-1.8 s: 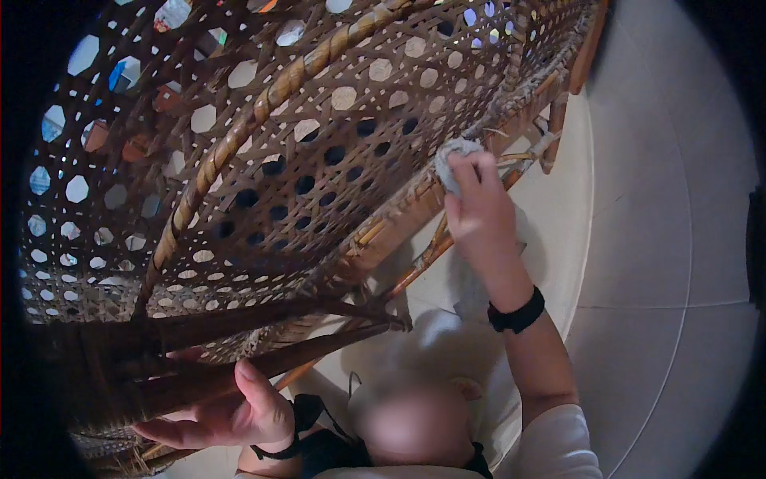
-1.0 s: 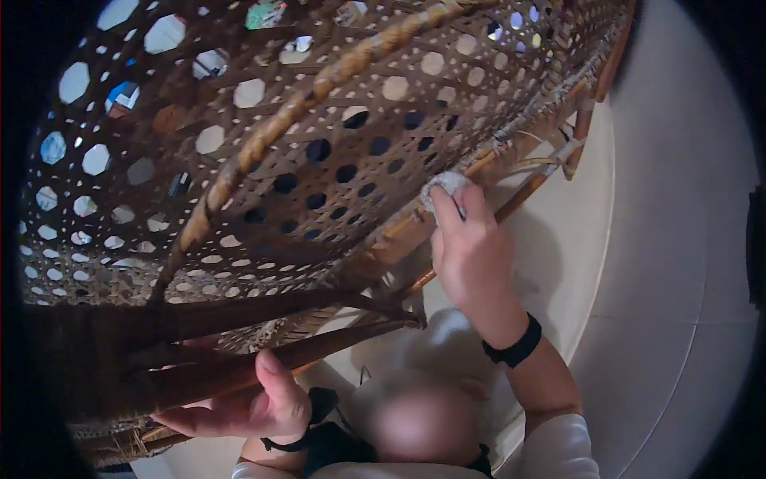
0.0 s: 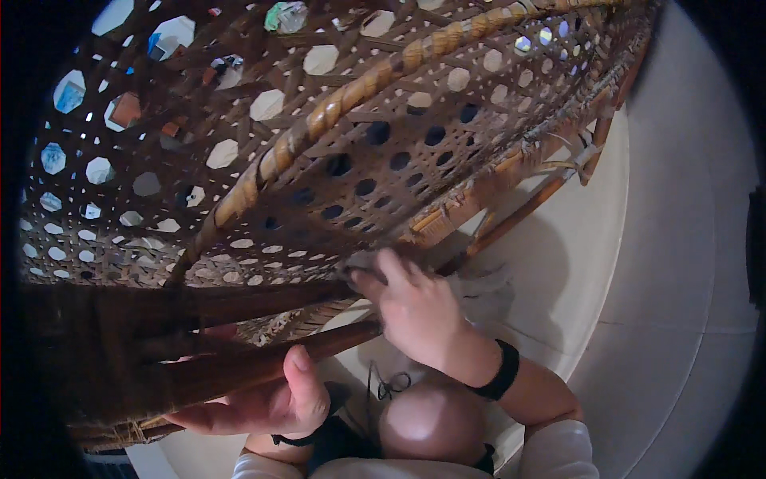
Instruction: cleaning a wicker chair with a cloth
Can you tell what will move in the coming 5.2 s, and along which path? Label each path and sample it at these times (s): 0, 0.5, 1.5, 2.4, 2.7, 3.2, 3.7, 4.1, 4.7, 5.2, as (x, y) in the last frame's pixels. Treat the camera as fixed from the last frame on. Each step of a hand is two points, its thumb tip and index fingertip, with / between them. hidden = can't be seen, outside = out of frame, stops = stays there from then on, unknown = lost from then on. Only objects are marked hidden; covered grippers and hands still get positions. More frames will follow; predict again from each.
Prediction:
light grey cloth: (419, 271) (310, 265) (305, 253) (469, 247) (487, 238) (475, 304) (565, 164) (466, 182) (615, 117) (608, 101)
left hand: (272, 356)/(153, 397) (271, 363)/(145, 397) (279, 368)/(144, 396) (463, 321)/(435, 307) (469, 315)/(443, 323) (443, 299)/(423, 308) (226, 386)/(94, 391) (212, 347)/(102, 361) (178, 343)/(115, 334) unknown
right hand: (383, 298)/(361, 278) (348, 300)/(309, 271) (354, 291)/(303, 266) (506, 285)/(484, 206) (520, 254)/(502, 184) (488, 312)/(467, 281) (571, 125)/(575, 99) (423, 211)/(425, 155) (608, 124)/(621, 104) (604, 119)/(608, 92)

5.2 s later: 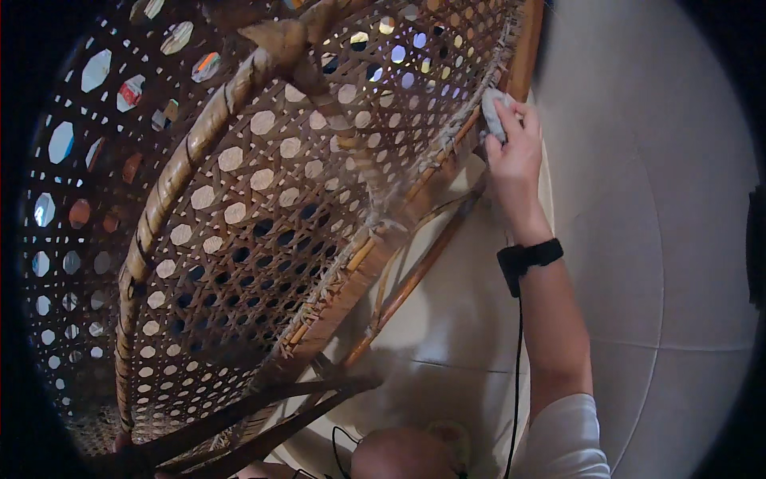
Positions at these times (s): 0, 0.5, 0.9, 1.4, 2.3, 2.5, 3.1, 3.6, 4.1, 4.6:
light grey cloth: (493, 115) (467, 118) (463, 124) (445, 161) (449, 191) (415, 190) (407, 208) (404, 219) (491, 181) (487, 142)
right hand: (492, 139)/(491, 105) (486, 142)/(466, 118) (481, 146)/(463, 117) (456, 184)/(442, 156) (448, 218)/(443, 185) (434, 218)/(424, 188) (415, 233)/(400, 214) (415, 237)/(403, 220) (493, 168)/(496, 139) (489, 157)/(484, 125)

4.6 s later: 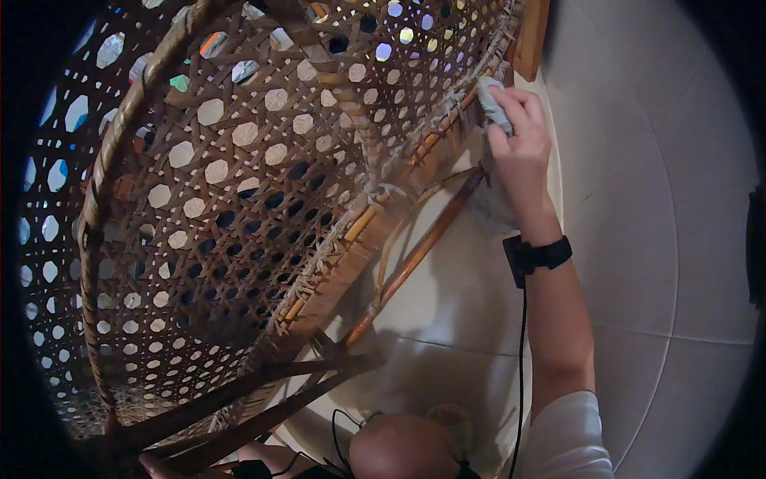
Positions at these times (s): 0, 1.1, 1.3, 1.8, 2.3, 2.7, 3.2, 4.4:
light grey cloth: (492, 110) (459, 117) (469, 113) (505, 162) (495, 155) (489, 136) (482, 169) (500, 147)
right hand: (494, 127)/(488, 93) (476, 139)/(457, 108) (482, 138)/(465, 103) (514, 124)/(515, 93) (506, 124)/(500, 92) (490, 133)/(492, 98) (490, 157)/(489, 125) (510, 160)/(507, 134)

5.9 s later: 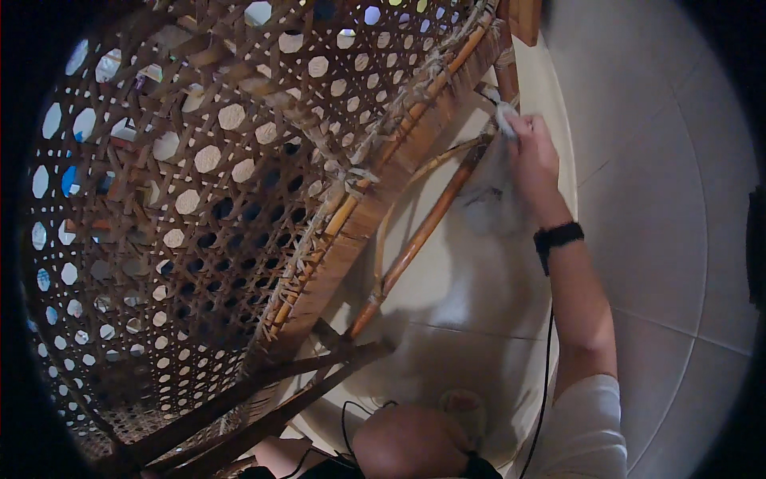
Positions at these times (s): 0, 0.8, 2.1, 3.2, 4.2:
light grey cloth: (503, 138) (504, 151) (502, 160) (521, 159) (351, 366)
right hand: (511, 149)/(499, 124) (524, 123)/(524, 108) (517, 118)/(517, 106) (555, 165)/(544, 100) (442, 336)/(446, 320)

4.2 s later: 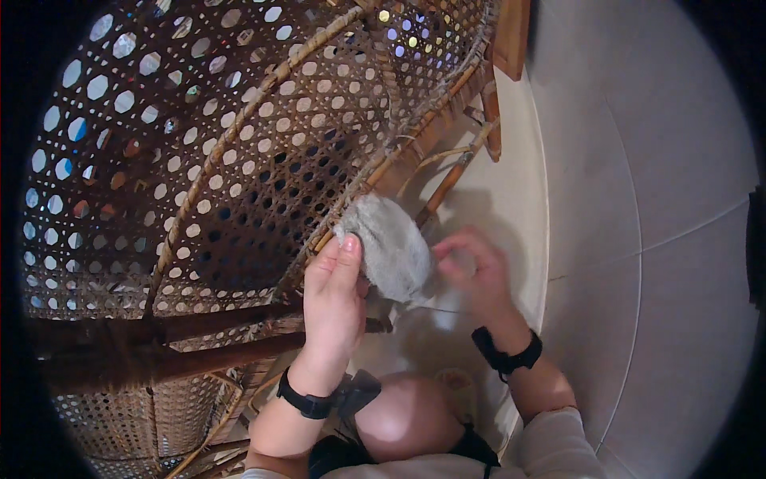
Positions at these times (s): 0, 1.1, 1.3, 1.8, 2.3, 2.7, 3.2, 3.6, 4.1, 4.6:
light grey cloth: (388, 247) (413, 253) (411, 251) (381, 273) (395, 296) (479, 190) (484, 83) (448, 138) (388, 213) (370, 277)
left hand: (349, 234)/(376, 223) (379, 270)/(361, 231) (385, 276)/(358, 222) (348, 246)/(364, 242) (356, 270)/(364, 264) (223, 389)/(159, 404) (210, 343)/(138, 392) (198, 351)/(133, 392) (201, 364)/(147, 380) (207, 363)/(136, 385)
right hand: (445, 252)/(447, 240) (451, 230)/(424, 208) (449, 219)/(417, 199) (424, 274)/(422, 256) (427, 292)/(412, 284) (511, 148)/(493, 136) (488, 99)/(483, 77) (449, 159)/(444, 142) (385, 239)/(380, 225) (352, 310)/(338, 302)

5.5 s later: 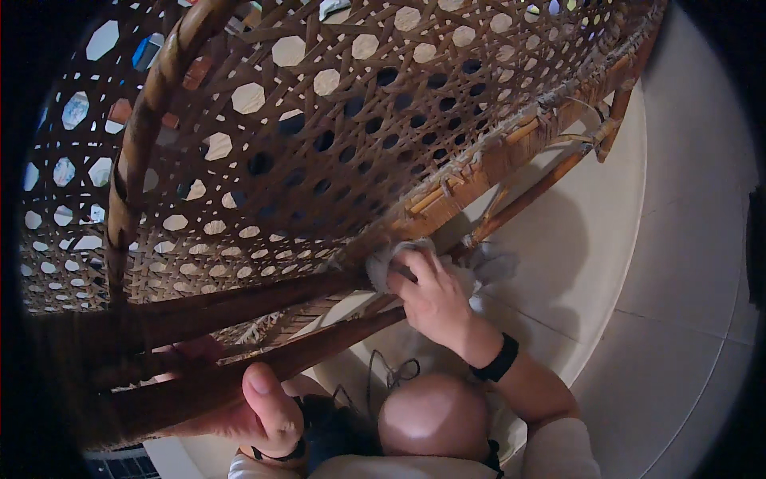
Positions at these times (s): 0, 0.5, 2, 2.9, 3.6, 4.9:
light grey cloth: (403, 263) (382, 283) (405, 241) (503, 224) (484, 158) (473, 190)
right hand: (403, 289)/(389, 276) (390, 314)/(378, 308) (412, 285)/(399, 258) (511, 238)/(504, 185) (500, 194)/(486, 167) (480, 229)/(467, 213)

